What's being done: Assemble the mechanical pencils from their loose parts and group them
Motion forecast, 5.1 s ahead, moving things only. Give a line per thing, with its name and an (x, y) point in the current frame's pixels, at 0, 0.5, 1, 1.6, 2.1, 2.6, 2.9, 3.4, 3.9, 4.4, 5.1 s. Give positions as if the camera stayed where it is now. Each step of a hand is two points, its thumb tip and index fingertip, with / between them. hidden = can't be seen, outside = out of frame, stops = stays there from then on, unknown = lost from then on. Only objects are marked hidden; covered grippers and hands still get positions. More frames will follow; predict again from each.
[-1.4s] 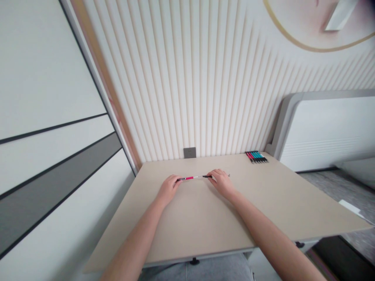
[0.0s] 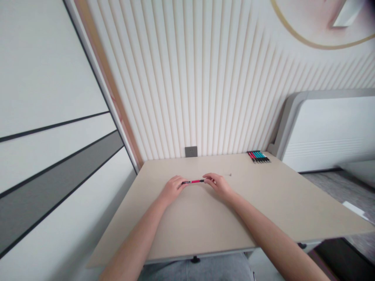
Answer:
small silver pencil tip: (230, 175) (230, 175) (230, 175) (230, 175) (230, 175) (230, 175) (230, 175) (230, 175) (230, 175) (230, 175) (220, 177)
right hand: (205, 180)/(202, 179) (206, 181)/(203, 178) (207, 182)/(204, 181) (205, 182)/(203, 184) (207, 180)/(207, 190) (207, 180)/(209, 192) (205, 184)/(203, 181) (205, 185)/(203, 181) (205, 183)/(203, 183) (206, 181)/(206, 189) (227, 175)/(225, 176)

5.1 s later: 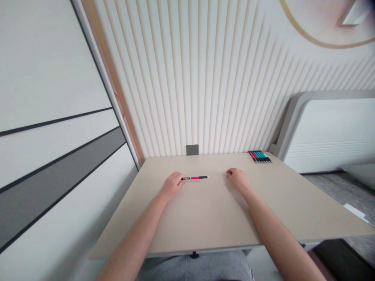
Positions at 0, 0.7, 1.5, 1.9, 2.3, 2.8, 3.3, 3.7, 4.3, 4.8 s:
small silver pencil tip: (221, 175) (210, 177) (209, 177) (209, 177) (209, 177) (209, 178) (209, 178) hidden hidden hidden
right hand: (228, 174)/(226, 175) (210, 178)/(210, 178) (207, 179)/(207, 184) (207, 179)/(206, 178) (209, 176)/(208, 182) (209, 176)/(212, 187) (208, 179)/(206, 180) (206, 182)/(204, 180) (208, 179)/(206, 178) (209, 179)/(206, 178)

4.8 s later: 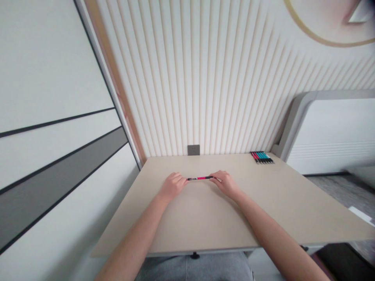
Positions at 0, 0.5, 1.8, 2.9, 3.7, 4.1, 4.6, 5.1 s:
pink mechanical pencil body: (200, 178) (200, 176) (198, 178) (238, 160) (251, 154) stops
black pencil grip sleeve: (209, 177) (209, 175) (207, 179) (242, 165) (254, 159) stops
right hand: (210, 179)/(208, 178) (210, 177)/(209, 175) (208, 180)/(206, 179) (243, 166)/(243, 168) (254, 161)/(256, 165) (257, 162)/(257, 165) stops

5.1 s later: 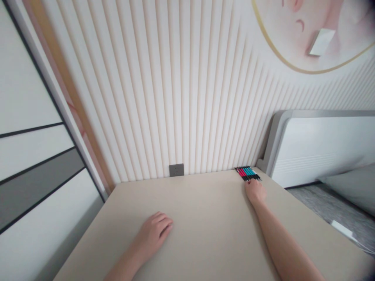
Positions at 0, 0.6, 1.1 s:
left hand: (171, 226)/(174, 228) (161, 220)/(165, 219) (143, 214)/(146, 207)
right hand: (248, 182)/(249, 185) (248, 182)/(250, 185) (236, 191)/(237, 192)

